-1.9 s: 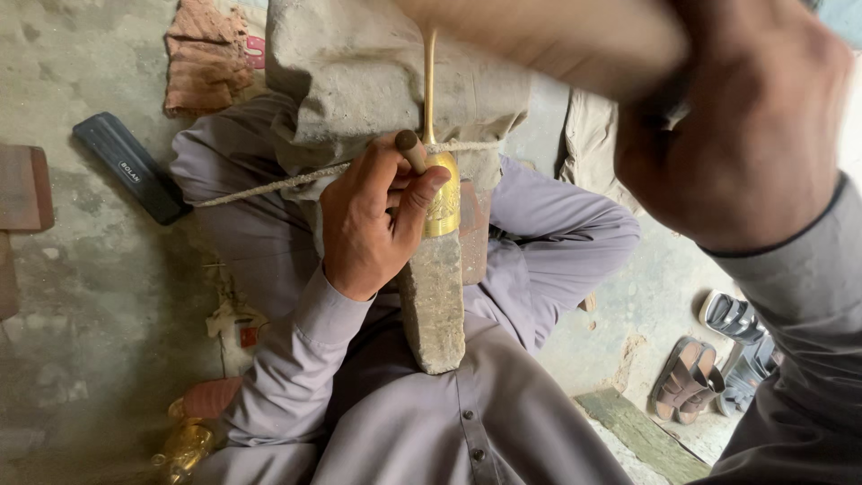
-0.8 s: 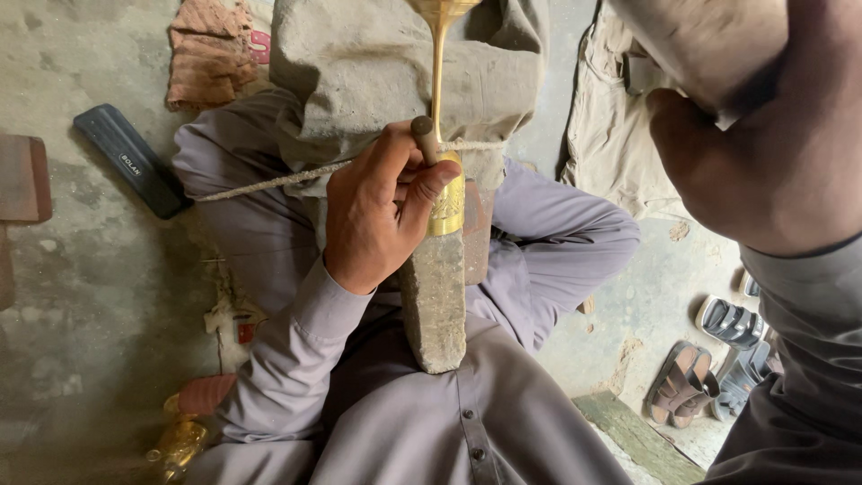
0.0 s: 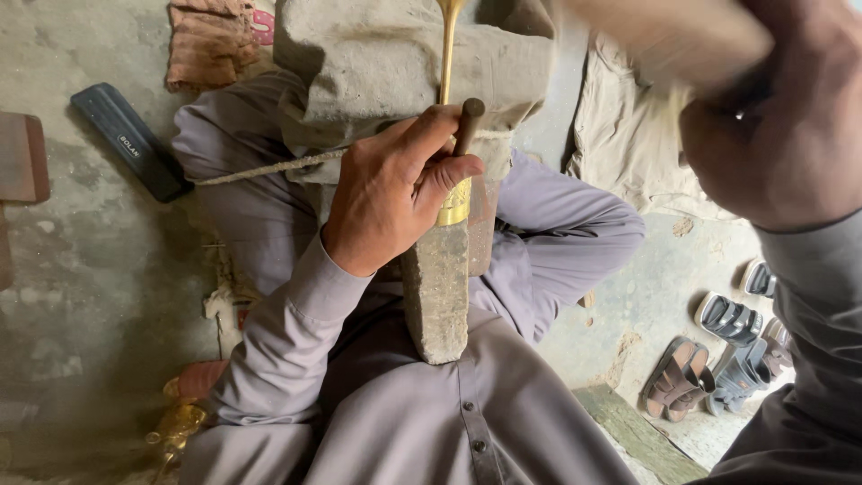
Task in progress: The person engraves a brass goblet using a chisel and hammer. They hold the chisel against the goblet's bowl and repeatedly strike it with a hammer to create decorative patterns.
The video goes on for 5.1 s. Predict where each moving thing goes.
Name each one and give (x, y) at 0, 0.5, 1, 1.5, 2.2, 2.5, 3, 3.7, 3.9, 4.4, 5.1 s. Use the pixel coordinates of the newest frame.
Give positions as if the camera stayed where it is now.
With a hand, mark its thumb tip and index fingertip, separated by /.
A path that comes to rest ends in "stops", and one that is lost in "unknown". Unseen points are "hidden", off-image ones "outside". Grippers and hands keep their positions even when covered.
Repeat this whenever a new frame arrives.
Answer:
small metal chisel: (465, 135) (442, 132) (463, 140) (450, 136) (458, 128) (469, 125) (466, 120) (315, 189) (306, 196) (516, 127) (529, 140)
wooden stick mallet: (694, 38) (719, 50) (632, 89) (636, 65) (768, 58) (639, 74) (745, 56) (629, 198) (597, 246) (660, 186) (631, 99)
left hand: (484, 163)/(466, 116) (472, 152)/(444, 131) (487, 168)/(457, 137) (479, 156)/(452, 138) (484, 151)/(454, 129) (491, 149)/(463, 120) (492, 147)/(461, 118) (346, 196)/(324, 183) (332, 199)/(308, 183) (528, 160)/(519, 126) (526, 171)/(515, 132)
right hand: (722, 81)/(678, 36) (698, 82)/outside (720, 85)/(692, 54) (738, 78)/(715, 10) (720, 94)/(772, 25) (718, 88)/(733, 28) (718, 82)/(709, 37) (589, 225)/(599, 226) (572, 253)/(569, 258) (596, 225)/(608, 213) (580, 171)/(602, 148)

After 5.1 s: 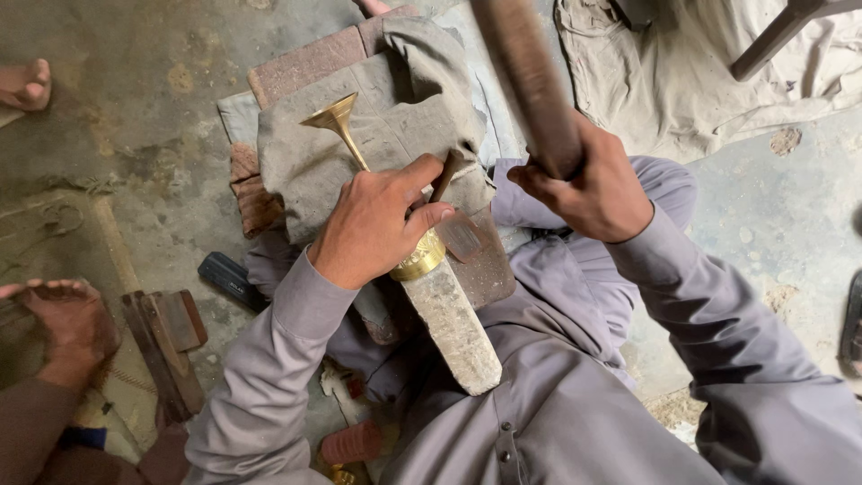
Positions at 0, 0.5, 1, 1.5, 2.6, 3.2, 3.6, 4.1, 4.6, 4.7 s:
small metal chisel: (443, 183) (439, 180) (434, 178) (434, 183) (428, 179) (430, 194) (424, 183) stops
wooden stick mallet: (536, 92) (522, 103) (546, 90) (515, 97) (533, 90) (486, 143) (489, 110) (536, 86) (499, 94) (525, 84)
right hand: (518, 179)/(537, 145) (524, 178)/(539, 137) (523, 171)/(537, 135) (524, 166)/(533, 123) (514, 164)/(536, 119) (518, 162)/(532, 116) (519, 146)/(524, 109) (514, 161)/(539, 124) (527, 149)/(535, 110) (523, 152)/(532, 110)

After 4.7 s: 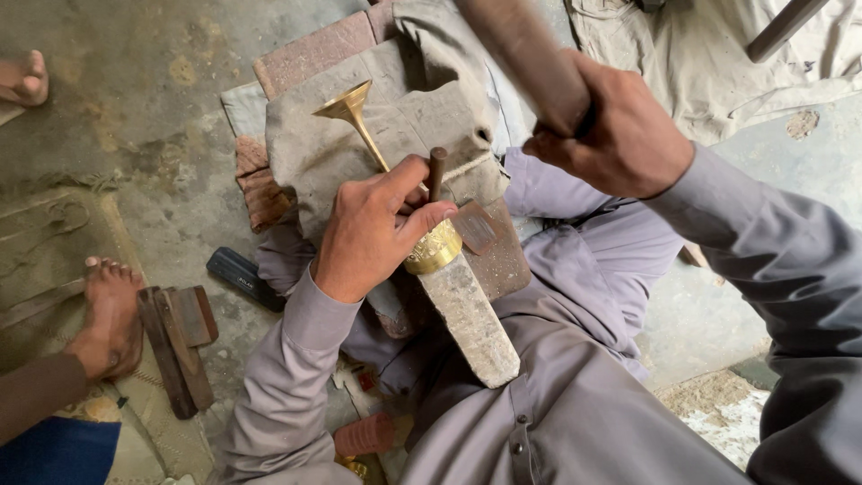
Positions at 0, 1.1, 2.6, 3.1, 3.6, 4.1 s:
small metal chisel: (435, 179) (429, 175) (421, 177) (418, 170) (311, 233) (266, 340)
wooden stick mallet: (536, 70) (503, 100) (510, 109) (511, 103) (704, 117) (836, 256)
left hand: (456, 207)/(424, 183) (455, 201)/(421, 184) (445, 198)/(416, 174) (442, 195)/(406, 181) (333, 228)/(323, 229) (278, 333)/(266, 332)
right hand: (534, 141)/(544, 98) (546, 122)/(551, 81) (557, 105)/(557, 81) (552, 115)/(570, 84) (631, 209)/(668, 165) (743, 263)/(760, 250)

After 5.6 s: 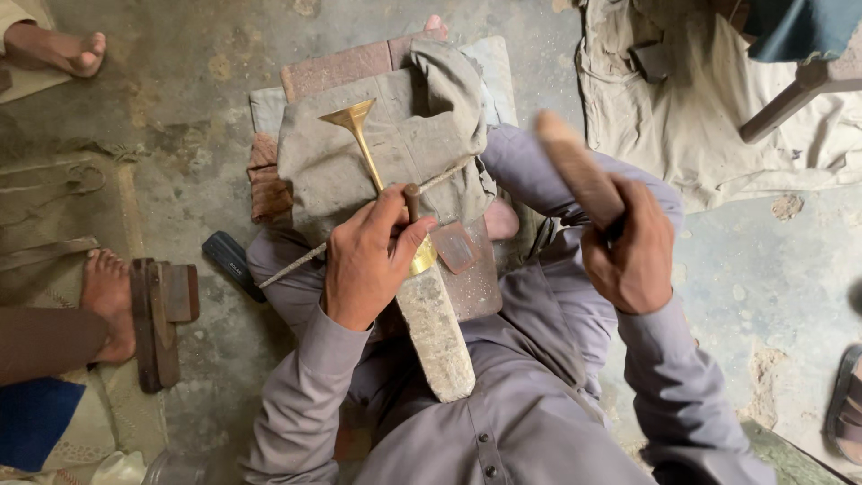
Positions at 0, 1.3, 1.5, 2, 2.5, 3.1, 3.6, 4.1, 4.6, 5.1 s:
small metal chisel: (414, 209) (425, 199) (399, 197) (383, 219) (386, 219) (436, 200) (434, 212) (436, 206) stops
wooden stick mallet: (590, 186) (546, 153) (568, 180) (509, 148) (480, 144) (568, 125) (500, 161) (489, 150) (499, 127) (548, 122)
left hand: (433, 222)/(409, 195) (440, 218)/(421, 191) (426, 212)/(408, 193) (408, 234)/(386, 209) (410, 234)/(384, 223) (455, 218)/(438, 186) (453, 216)/(429, 204) (457, 219)/(437, 205) (454, 216)/(437, 188) (454, 217)/(439, 191)
right hand: (596, 223)/(606, 186) (595, 185)/(578, 138) (601, 185)/(579, 140) (561, 155)/(535, 106) (525, 136)/(513, 107) (580, 162)/(614, 131) (533, 172)/(539, 126) (529, 178)/(536, 139) (526, 178)/(533, 137) (535, 182)/(541, 141)

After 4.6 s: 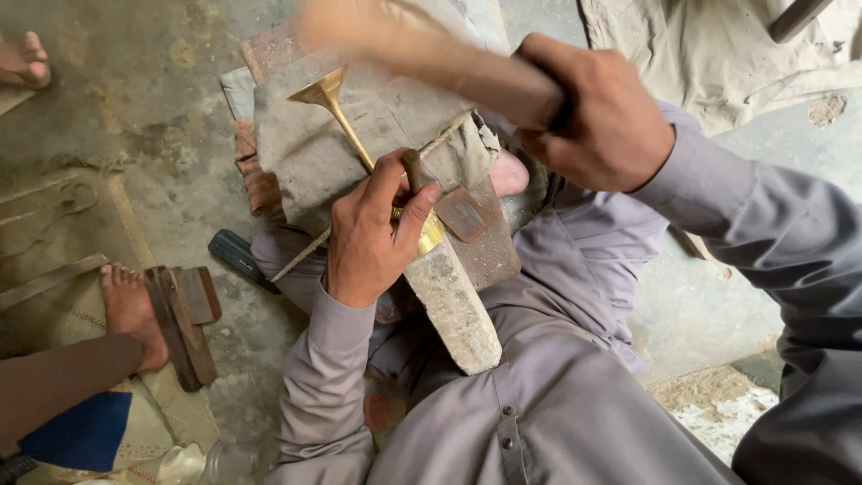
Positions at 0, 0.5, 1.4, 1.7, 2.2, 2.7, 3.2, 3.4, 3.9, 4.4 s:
small metal chisel: (415, 174) (417, 175) (412, 180) (409, 166) (415, 171) (416, 169) (411, 166) (410, 165) (404, 164) (400, 164)
wooden stick mallet: (471, 75) (528, 60) (502, 124) (549, 86) (598, 50) (592, 45) (598, 35) (588, 29) (596, 21) (576, 20)
right hand: (511, 131)/(513, 81) (523, 134)/(523, 84) (558, 130)/(545, 87) (595, 154)/(581, 70) (589, 134)/(595, 45) (611, 114)/(593, 46) (605, 112)/(580, 39) (586, 114)/(574, 28) (582, 108)/(568, 18) (572, 101)/(555, 13)

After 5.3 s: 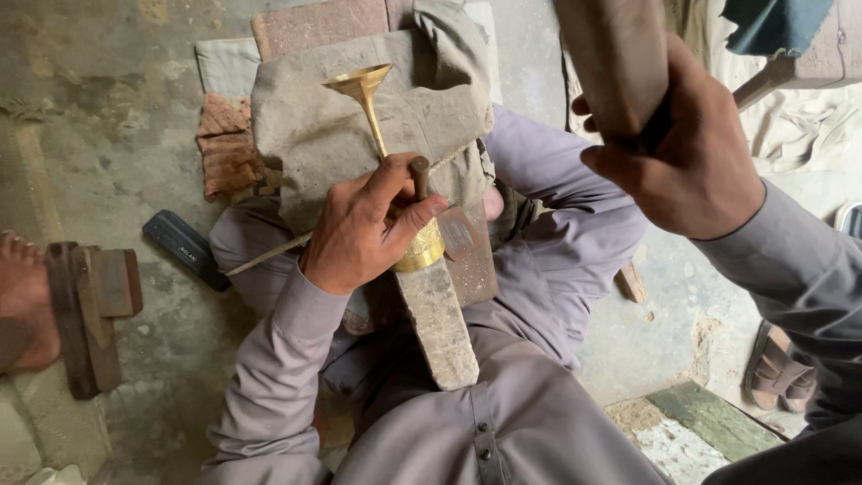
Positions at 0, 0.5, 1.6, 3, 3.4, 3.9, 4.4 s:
small metal chisel: (420, 183) (416, 177) (406, 171) (241, 286) (297, 288) (293, 305) (326, 299)
wooden stick mallet: (620, 70) (557, 99) (552, 66) (678, 153) (658, 251) (676, 254) (645, 255)
left hand: (442, 204)/(422, 170) (438, 200)/(417, 173) (429, 189)/(412, 158) (257, 282)/(243, 270) (305, 284)/(297, 275) (302, 303)/(293, 291) (351, 302)/(330, 279)
right hand: (598, 145)/(611, 50) (610, 97)/(592, 79) (627, 104)/(610, 61) (622, 201)/(658, 160) (631, 252)/(631, 248) (653, 274)/(641, 236) (626, 272)/(614, 234)

